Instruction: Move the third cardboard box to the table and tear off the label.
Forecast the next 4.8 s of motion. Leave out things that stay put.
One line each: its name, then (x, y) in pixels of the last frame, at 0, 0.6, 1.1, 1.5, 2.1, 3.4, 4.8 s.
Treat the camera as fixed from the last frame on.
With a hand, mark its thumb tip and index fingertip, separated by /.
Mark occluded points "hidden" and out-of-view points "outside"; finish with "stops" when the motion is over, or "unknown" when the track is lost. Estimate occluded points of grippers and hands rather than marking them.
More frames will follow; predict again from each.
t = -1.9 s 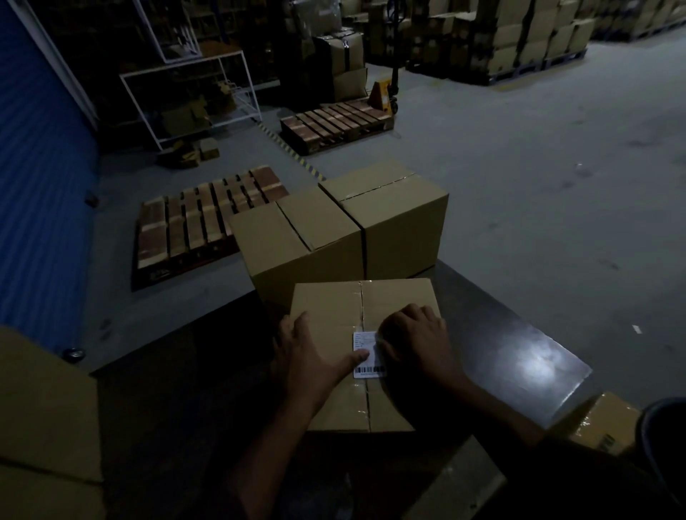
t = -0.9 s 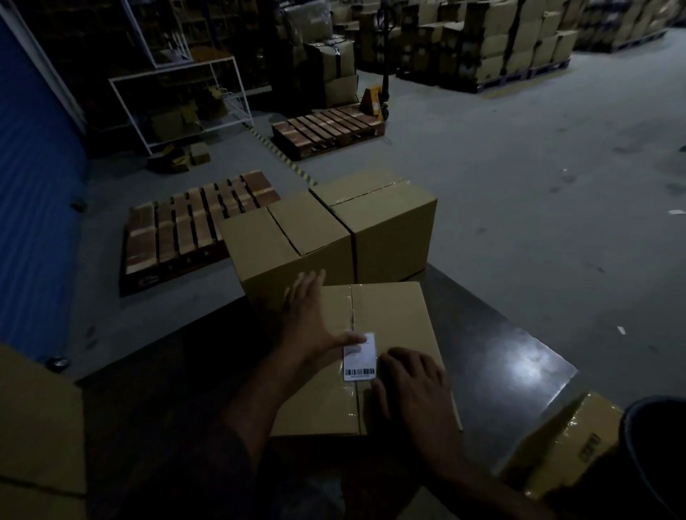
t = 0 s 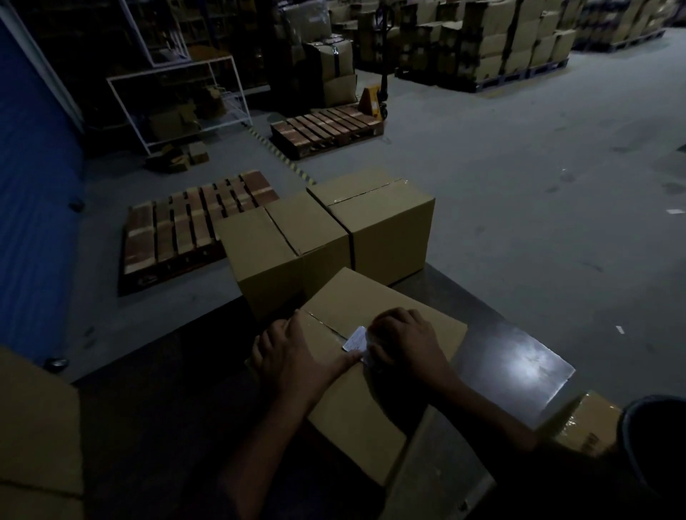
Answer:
taped cardboard box: (362, 367) (361, 367) (360, 367) (351, 365) (348, 364) (346, 365) (354, 372)
white barcode label: (362, 345) (364, 347) (368, 347) (359, 342) (357, 343) (360, 344) (463, 361)
left hand: (362, 346)/(295, 306) (362, 344)/(297, 308) (358, 340)/(295, 301) (341, 342)/(274, 310) (345, 342)/(287, 316) (346, 344)/(287, 316) (375, 351)/(359, 321)
right hand: (371, 338)/(372, 328) (375, 338)/(378, 328) (384, 363)/(393, 343) (384, 331)/(383, 325) (380, 327)/(385, 327) (386, 320)/(389, 325) (486, 375)/(480, 380)

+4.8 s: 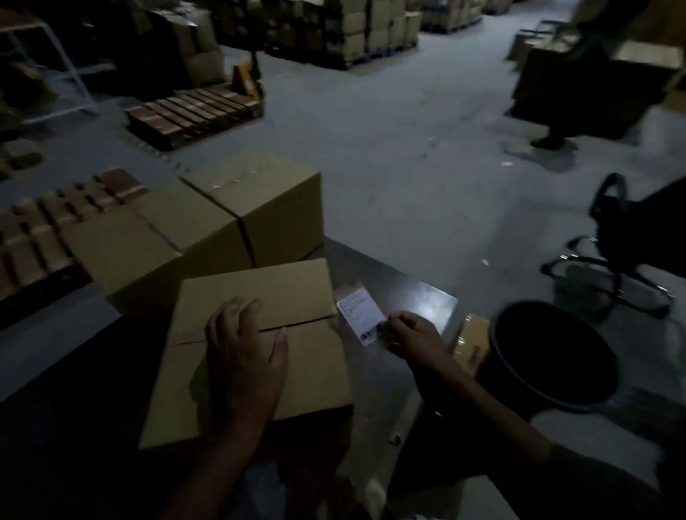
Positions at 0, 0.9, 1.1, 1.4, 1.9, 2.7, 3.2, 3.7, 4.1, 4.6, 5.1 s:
taped cardboard box: (257, 354) (419, 324) (419, 324) (419, 324) (297, 361) (254, 356) (276, 314) (305, 163) (276, 70) (263, 71) (262, 79)
white barcode label: (361, 314) (561, 350) hidden hidden hidden hidden hidden hidden hidden hidden hidden
left hand: (280, 329)/(257, 303) (536, 350)/(520, 327) (522, 324)/(499, 306) (450, 289)/(429, 270) (261, 331)/(232, 318) (215, 345)/(162, 339) (172, 311)/(183, 289) (178, 163)/(185, 159) (156, 63)/(165, 81) (162, 55)/(170, 77) (157, 58)/(169, 86)
right hand: (382, 320)/(378, 326) (561, 347)/(564, 369) (522, 337)/(520, 340) (444, 302)/(451, 312) (289, 336)/(277, 311) (314, 333)/(329, 309) (361, 264)/(364, 257) (393, 126)/(375, 118) (332, 28)/(316, 26) (288, 31)/(279, 40) (290, 35)/(280, 48)

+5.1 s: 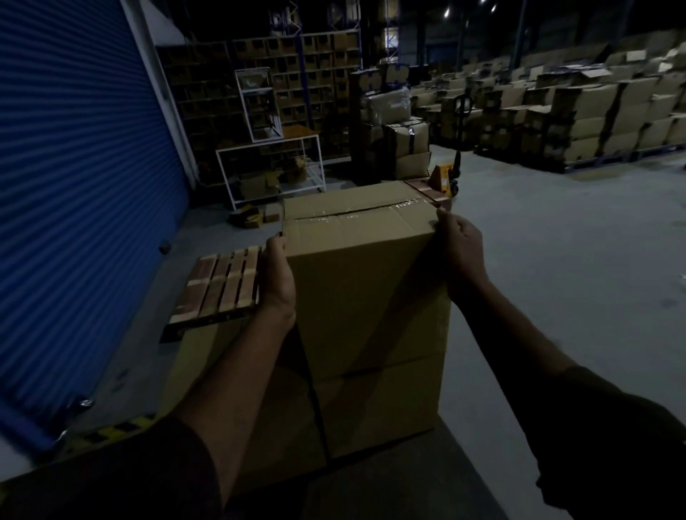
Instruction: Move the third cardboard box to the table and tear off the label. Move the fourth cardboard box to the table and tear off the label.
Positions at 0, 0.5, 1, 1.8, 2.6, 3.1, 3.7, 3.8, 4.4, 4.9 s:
taped cardboard box: (367, 277) (286, 340) stops
left hand: (280, 230)/(298, 243) (237, 300)/(242, 288) outside unknown
right hand: (445, 205)/(430, 215) (363, 301)/(383, 285) outside outside outside outside outside outside outside outside

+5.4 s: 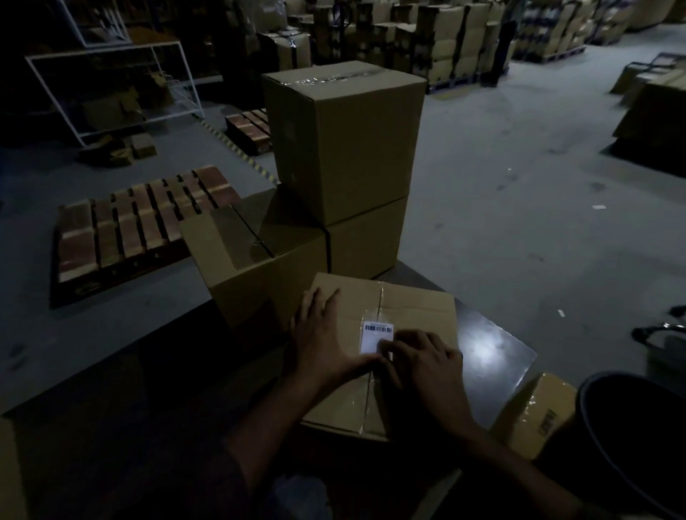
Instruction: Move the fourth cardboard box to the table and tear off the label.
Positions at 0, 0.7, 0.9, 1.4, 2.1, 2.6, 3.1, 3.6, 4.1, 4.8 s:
left hand: (389, 346)/(333, 279) (373, 351)/(308, 318) (373, 352)/(306, 316) (373, 350)/(307, 314) (353, 370)/(257, 369) (347, 320)/(296, 290) (371, 347)/(315, 318) (370, 348)/(318, 321) stops
right hand: (381, 357)/(381, 343) (371, 324)/(369, 323) (372, 323)/(362, 321) (369, 325)/(354, 319) (388, 296)/(385, 286) (411, 335)/(407, 310) (393, 325)/(390, 317) (391, 324)/(387, 315) (389, 325)/(383, 315) (385, 330)/(380, 318)

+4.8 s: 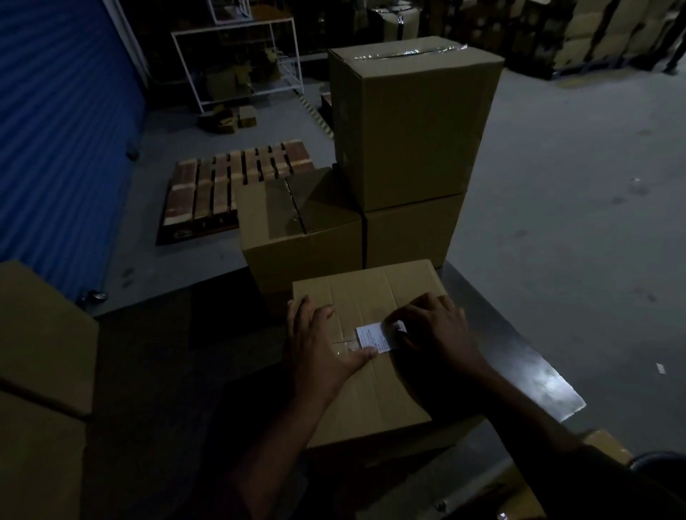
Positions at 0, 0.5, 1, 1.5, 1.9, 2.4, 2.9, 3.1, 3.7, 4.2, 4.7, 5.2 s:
taped cardboard box: (378, 360) (379, 360) (380, 361) (380, 360) (380, 360) (380, 359) (384, 361) (375, 358) (369, 368) stops
left hand: (373, 343)/(332, 304) (374, 342)/(332, 303) (374, 342)/(332, 303) (371, 341)/(332, 303) (372, 340)/(331, 301) (375, 340)/(314, 292) (377, 340)/(344, 258) (377, 339)/(316, 271) (372, 348)/(304, 294) stops
right hand: (392, 329)/(392, 315) (385, 328)/(383, 312) (375, 326)/(373, 315) (374, 327)/(367, 317) (370, 334)/(366, 313) (401, 326)/(404, 309) (406, 356)/(411, 334) (404, 337)/(402, 322) (391, 338)/(392, 322) (390, 335)/(392, 320) (377, 326)/(378, 314) (376, 325)/(376, 312)

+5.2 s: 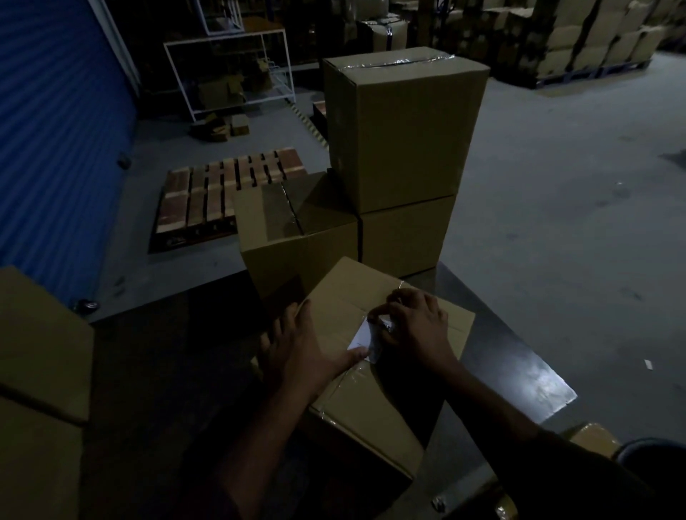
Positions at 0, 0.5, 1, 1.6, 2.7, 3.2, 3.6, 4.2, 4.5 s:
left hand: (367, 340)/(306, 293) (368, 340)/(306, 293) (341, 342)/(282, 311) (373, 348)/(310, 297) (374, 350)/(313, 296) (376, 327)/(325, 266) (373, 332)/(306, 292) stops
right hand: (373, 321)/(373, 309) (384, 326)/(387, 315) (396, 336)/(392, 321) (374, 330)/(381, 308) (384, 337)/(388, 322) (381, 366)/(384, 333) (371, 335)/(371, 317) (378, 334)/(376, 325) (381, 334)/(383, 325)

